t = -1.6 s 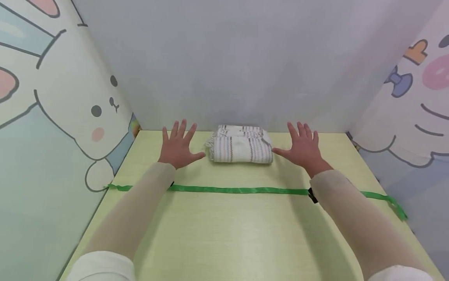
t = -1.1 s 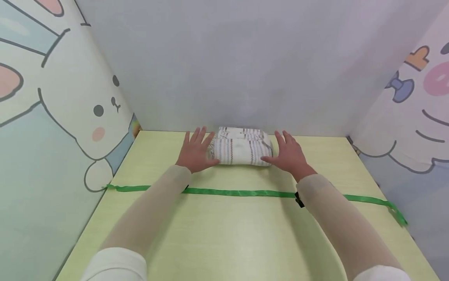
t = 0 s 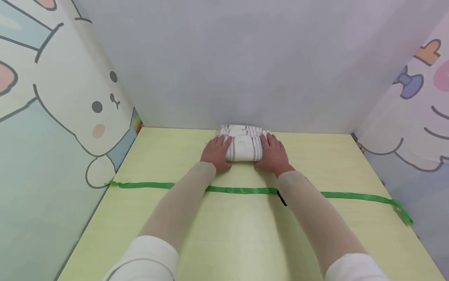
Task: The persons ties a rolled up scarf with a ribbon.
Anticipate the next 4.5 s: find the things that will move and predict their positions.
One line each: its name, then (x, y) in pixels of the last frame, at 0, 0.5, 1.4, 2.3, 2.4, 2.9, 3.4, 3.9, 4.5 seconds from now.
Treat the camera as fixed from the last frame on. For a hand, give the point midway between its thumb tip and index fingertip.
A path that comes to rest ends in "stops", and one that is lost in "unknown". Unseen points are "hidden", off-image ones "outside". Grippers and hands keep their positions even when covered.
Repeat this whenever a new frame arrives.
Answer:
rolled white striped scarf: (243, 144) (242, 144) (243, 142) (243, 143) (243, 143) (244, 141) (243, 133) (243, 132) (244, 143)
left hand: (231, 150) (229, 148) (226, 145) (226, 144) (226, 144) (225, 142) (222, 134) (217, 130) (208, 137)
right hand: (260, 149) (259, 145) (259, 143) (261, 145) (261, 145) (261, 144) (263, 139) (266, 140) (270, 156)

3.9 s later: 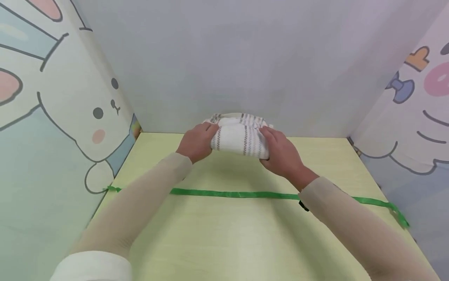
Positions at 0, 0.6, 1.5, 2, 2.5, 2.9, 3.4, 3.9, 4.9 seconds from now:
rolled white striped scarf: (239, 136) (239, 146) (238, 173) (239, 169) (244, 164) (247, 170) (243, 177) (243, 180) (240, 182)
left hand: (214, 134) (206, 141) (209, 161) (212, 157) (206, 149) (209, 151) (214, 148) (219, 152) (220, 151)
right hand: (262, 144) (264, 159) (253, 188) (254, 185) (260, 181) (259, 187) (253, 195) (249, 201) (256, 209)

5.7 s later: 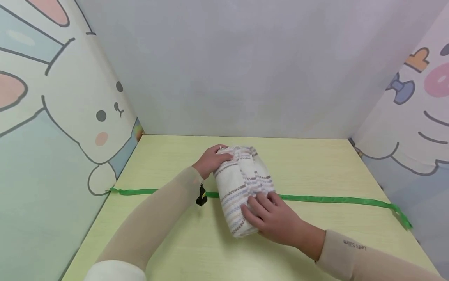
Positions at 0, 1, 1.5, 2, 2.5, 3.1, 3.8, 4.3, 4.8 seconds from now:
green ribbon: (288, 198) (288, 198) (288, 198) (288, 198) (288, 198) (288, 198) (288, 198) (288, 198) (215, 193)
left hand: (232, 152) (244, 157) (244, 162) (243, 162) (242, 163) (235, 155) (218, 168) (214, 182) (210, 192)
right hand: (248, 216) (242, 219) (242, 220) (241, 221) (239, 227) (237, 217) (272, 179) (276, 190) (275, 200)

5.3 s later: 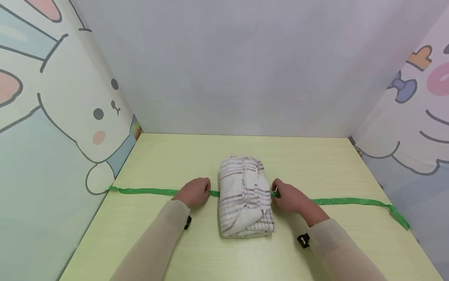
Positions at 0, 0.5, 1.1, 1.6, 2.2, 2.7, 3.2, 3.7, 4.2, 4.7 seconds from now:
green ribbon: (215, 194) (212, 194) (212, 187) (213, 184) (216, 180) (223, 174) (229, 171) (231, 174) stops
left hand: (207, 195) (204, 197) (206, 185) (211, 185) (216, 180) (224, 176) (231, 173) (227, 176) (230, 183) (239, 181)
right hand: (275, 197) (279, 197) (282, 189) (277, 184) (270, 180) (265, 178) (259, 176) (268, 184) stops

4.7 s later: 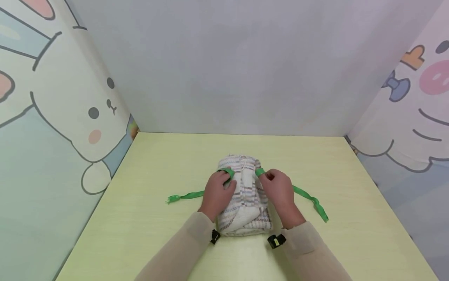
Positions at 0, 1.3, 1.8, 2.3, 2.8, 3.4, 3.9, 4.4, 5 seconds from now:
green ribbon: (229, 172) (261, 166) (261, 169) (266, 178) (266, 176) (257, 172) (252, 168) (247, 166) (242, 166)
left hand: (235, 179) (227, 177) (228, 176) (220, 173) (213, 166) (222, 162) (229, 162) (238, 165) (249, 169)
right hand: (264, 182) (266, 169) (259, 177) (272, 170) (272, 165) (259, 168) (250, 166) (245, 174) (241, 176)

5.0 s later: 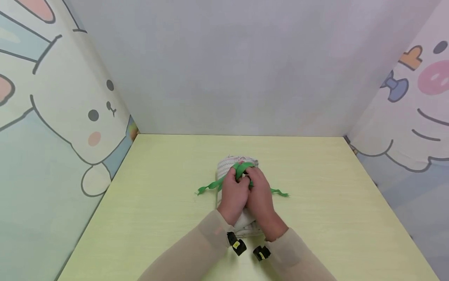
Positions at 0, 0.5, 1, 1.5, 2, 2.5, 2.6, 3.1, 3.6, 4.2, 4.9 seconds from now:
green ribbon: (241, 168) (241, 167) (240, 167) (240, 168) (241, 174) (242, 178) (243, 178) (243, 179) stops
left hand: (248, 170) (246, 174) (244, 171) (240, 170) (234, 171) (222, 172) (220, 171) (221, 174) (210, 172) (189, 170) (160, 174)
right hand: (241, 177) (241, 176) (242, 175) (245, 176) (254, 173) (266, 173) (268, 174) (270, 174) (276, 174) (290, 172) (304, 175)

